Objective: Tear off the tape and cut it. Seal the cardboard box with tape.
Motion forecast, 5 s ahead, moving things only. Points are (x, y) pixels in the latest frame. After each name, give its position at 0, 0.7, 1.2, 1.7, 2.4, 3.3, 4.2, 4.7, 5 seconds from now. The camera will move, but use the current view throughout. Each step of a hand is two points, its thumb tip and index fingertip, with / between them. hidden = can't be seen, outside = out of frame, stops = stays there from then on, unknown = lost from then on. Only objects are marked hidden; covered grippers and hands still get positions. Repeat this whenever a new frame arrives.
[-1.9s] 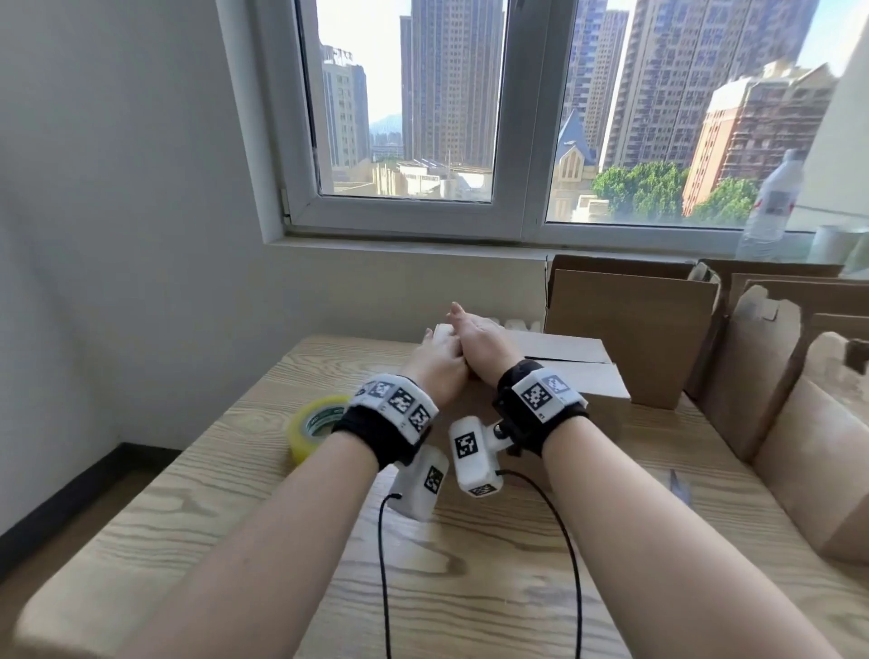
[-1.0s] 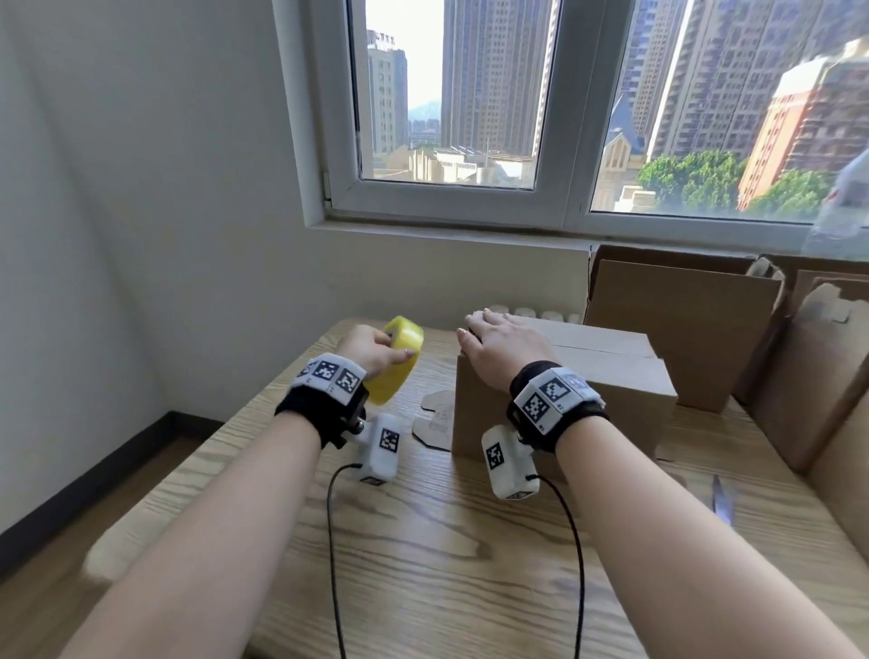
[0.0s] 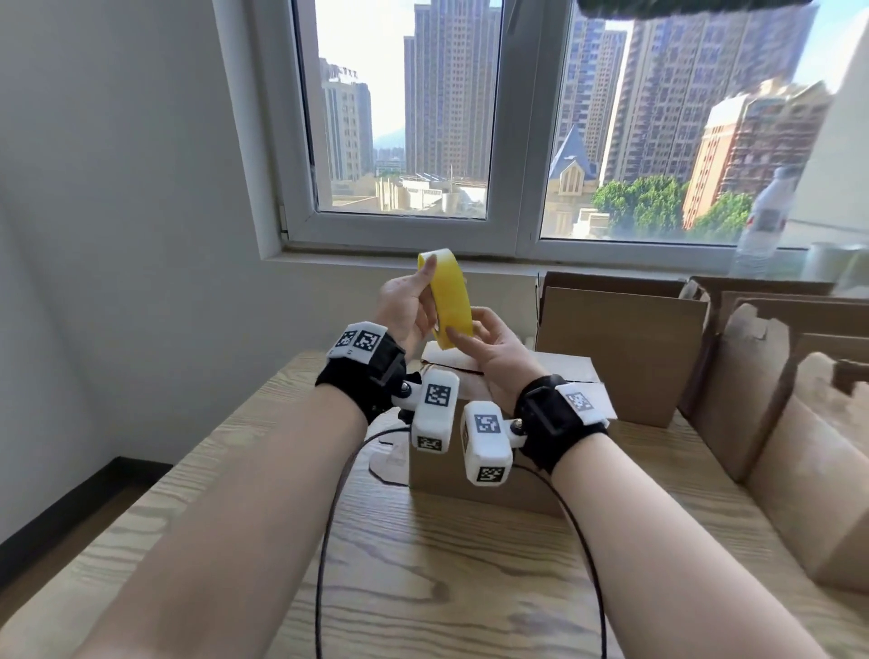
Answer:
yellow packing tape roll: (448, 298) (465, 308) (479, 314) (489, 311) (513, 315) (511, 324) stops
left hand: (450, 251)/(442, 280) (471, 305)/(483, 302) (470, 297)/(488, 308) (508, 361)/(500, 325) (501, 338)/(493, 317) (508, 335)/(493, 334) (506, 325)/(481, 333) (496, 335)/(484, 333) (500, 321)/(483, 328)
right hand: (444, 329)/(447, 320) (481, 319)/(473, 308) (486, 329)/(482, 311) (517, 306)/(511, 309) (516, 314)/(520, 307) (540, 306)/(522, 311) (511, 329)/(513, 328) (524, 326)/(512, 313) (500, 341)/(507, 321)

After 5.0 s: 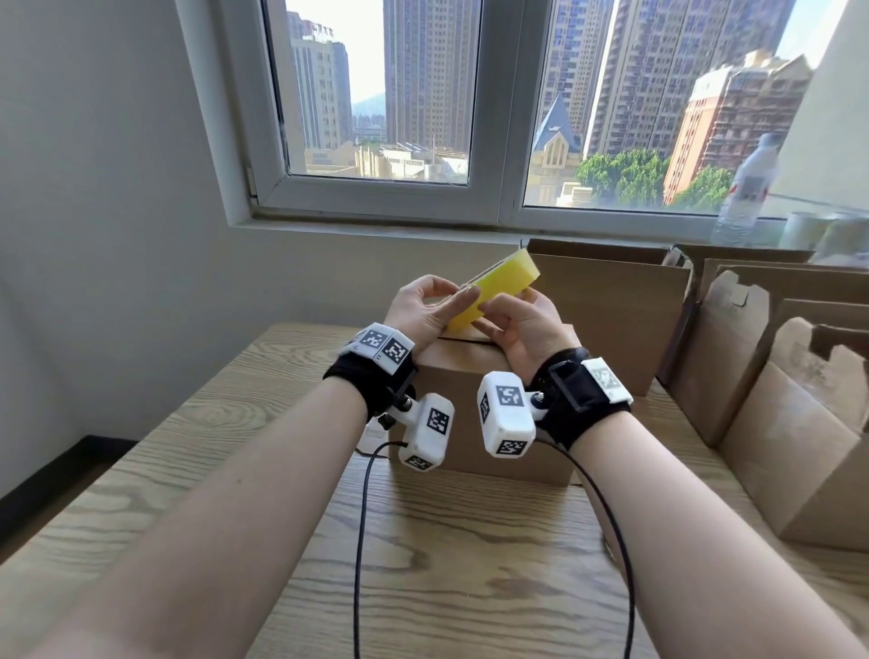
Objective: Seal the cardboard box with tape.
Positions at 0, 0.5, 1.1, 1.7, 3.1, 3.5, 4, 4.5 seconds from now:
yellow packing tape roll: (492, 288) (499, 288) (475, 278) (488, 287) (474, 279) (483, 286) (475, 282) (479, 273)
left hand: (481, 286)/(463, 295) (490, 295)/(481, 295) (482, 279)/(460, 300) (493, 312)/(477, 283) (496, 296)/(464, 284) (499, 317)/(471, 287) (499, 301)/(466, 282) (495, 302)/(469, 287)
right hand: (480, 308)/(488, 287) (545, 267)/(508, 282) (460, 313)/(455, 301) (526, 278)/(486, 281) (512, 303)/(488, 282) (515, 275)/(500, 279) (513, 301)/(490, 280) (502, 277)/(494, 280)

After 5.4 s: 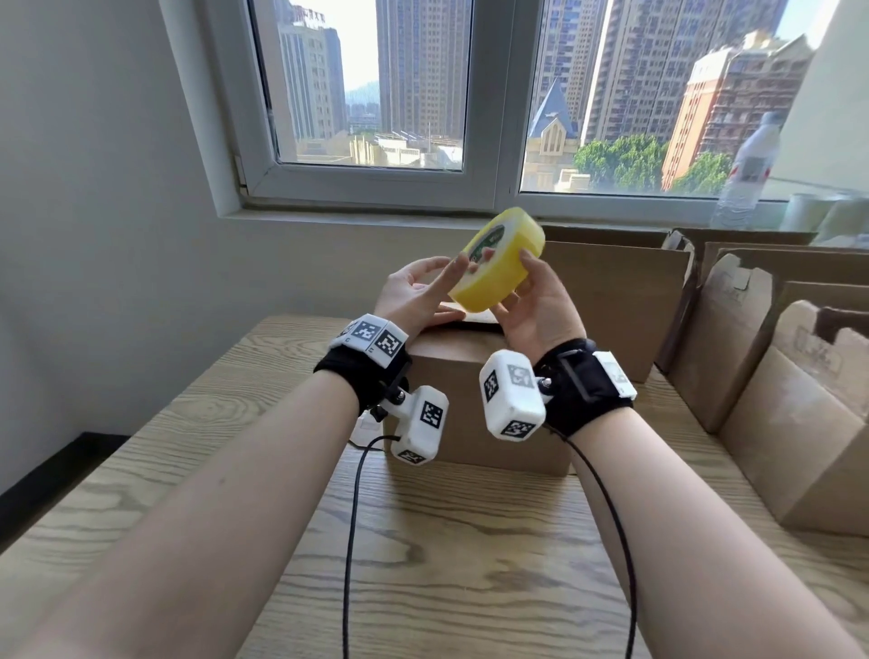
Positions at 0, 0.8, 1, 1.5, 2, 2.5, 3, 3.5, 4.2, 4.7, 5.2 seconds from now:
yellow packing tape roll: (496, 260) (466, 271) (463, 266) (472, 294) (478, 290) (455, 283) stops
left hand: (468, 257)/(456, 264) (439, 269)/(431, 291) (437, 271)/(427, 282) (457, 280)/(440, 298) (465, 271)/(448, 229) (447, 271)/(438, 269) (445, 269)/(436, 267) (451, 271)/(443, 269) (449, 275)/(443, 283) stops
right hand: (513, 257)/(496, 253) (512, 269)/(488, 267) (510, 267)/(489, 265) (523, 263)/(509, 273) (524, 268)/(508, 268) (508, 290)/(486, 263) (509, 275)/(494, 258) (510, 267)/(496, 256) (522, 286)/(497, 263) (508, 272)/(495, 260) (507, 275)/(492, 259)

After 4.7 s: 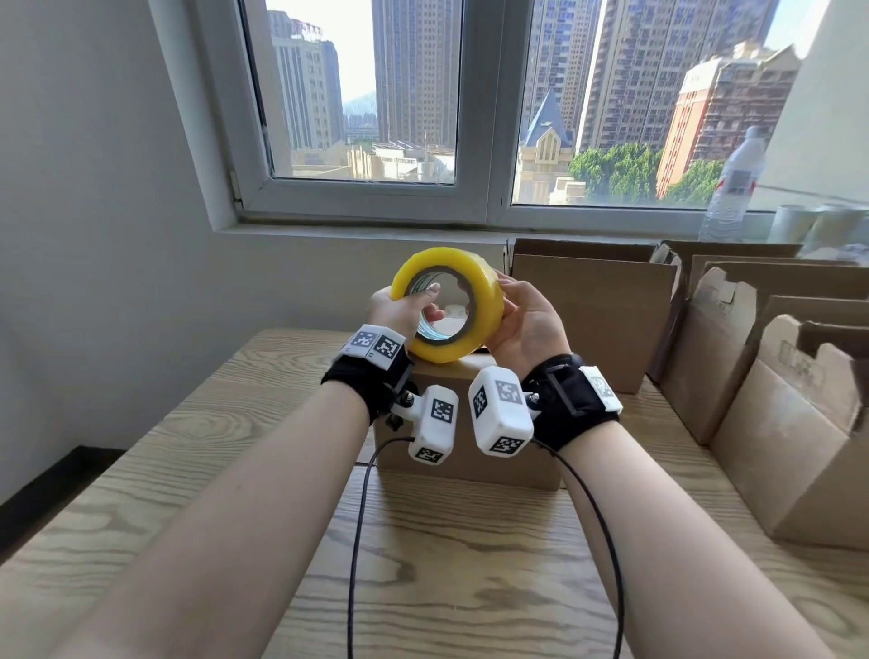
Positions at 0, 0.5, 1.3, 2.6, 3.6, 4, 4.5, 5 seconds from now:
yellow packing tape roll: (447, 304) (446, 304) (446, 304) (447, 303) (462, 291) (471, 301) (476, 298) (477, 298)
left hand: (438, 289)/(432, 299) (436, 289)/(431, 299) (436, 290)/(432, 300) (437, 288)/(432, 301) (467, 273)/(456, 252) (460, 263)/(446, 283) (457, 297)/(459, 275) (459, 279)/(459, 276)
right hand: (497, 289)/(483, 277) (495, 291)/(480, 276) (494, 285)/(483, 280) (495, 288)/(481, 279) (443, 297)/(455, 267) (486, 273)/(498, 264) (488, 266)/(492, 279) (493, 270)/(498, 279)

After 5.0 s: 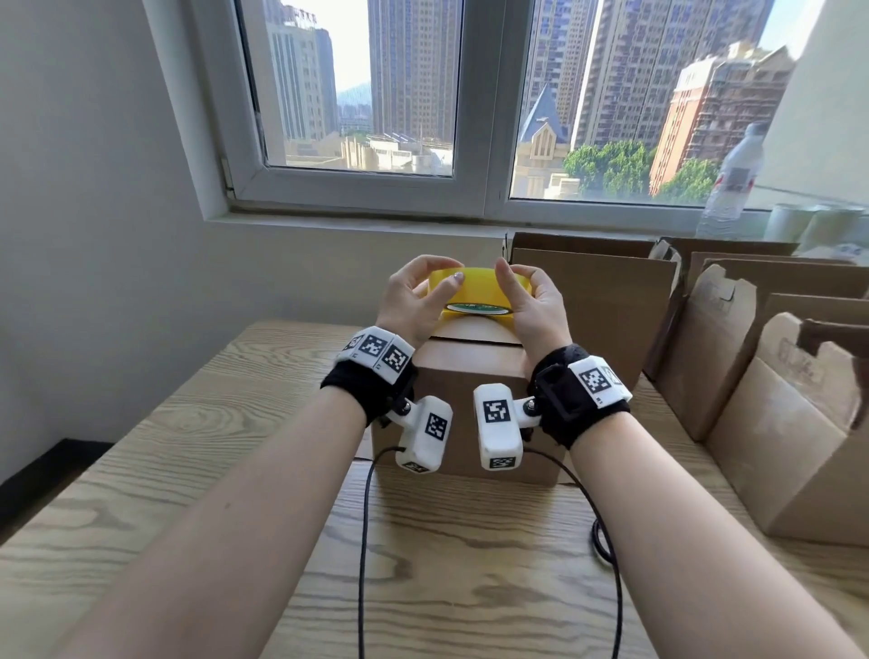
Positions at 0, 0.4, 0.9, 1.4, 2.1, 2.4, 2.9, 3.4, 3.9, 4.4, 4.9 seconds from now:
left hand: (460, 272)/(460, 269) (451, 278)/(457, 272) (451, 277)/(459, 273) (466, 288)/(462, 272) (466, 287)/(466, 268) (468, 286)/(464, 267) (465, 286)/(467, 267) (459, 276)/(461, 274) (440, 277)/(459, 274) (453, 273)/(458, 274) (469, 279)/(459, 266)

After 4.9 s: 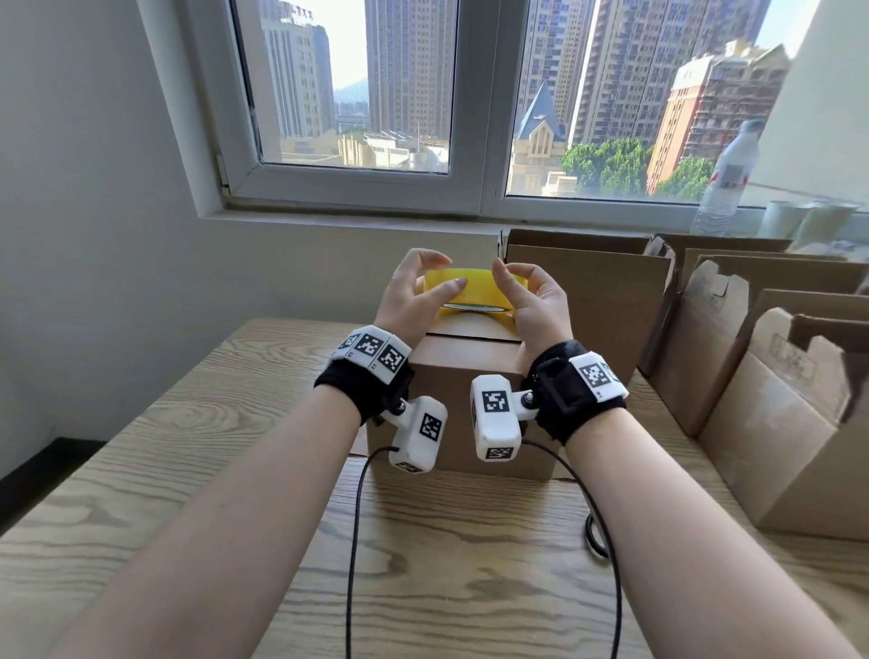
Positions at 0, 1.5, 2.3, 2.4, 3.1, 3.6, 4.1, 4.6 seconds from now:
yellow packing tape roll: (474, 289) (460, 296) (461, 297) (461, 297) (459, 299) (455, 296) (478, 283) (477, 281)
left hand: (463, 274)/(453, 261) (473, 318)/(458, 278) (471, 321)/(458, 283) (472, 320)/(457, 283) (472, 321)/(464, 284) (473, 321)/(460, 281) (472, 281)/(453, 261) (468, 265)/(445, 296)
right hand: (488, 257)/(492, 268) (470, 286)/(461, 280) (463, 289)/(468, 288) (463, 290)/(468, 287) (457, 296)/(469, 296) (470, 291)/(466, 293) (535, 238)/(512, 253) (563, 243)/(504, 267)

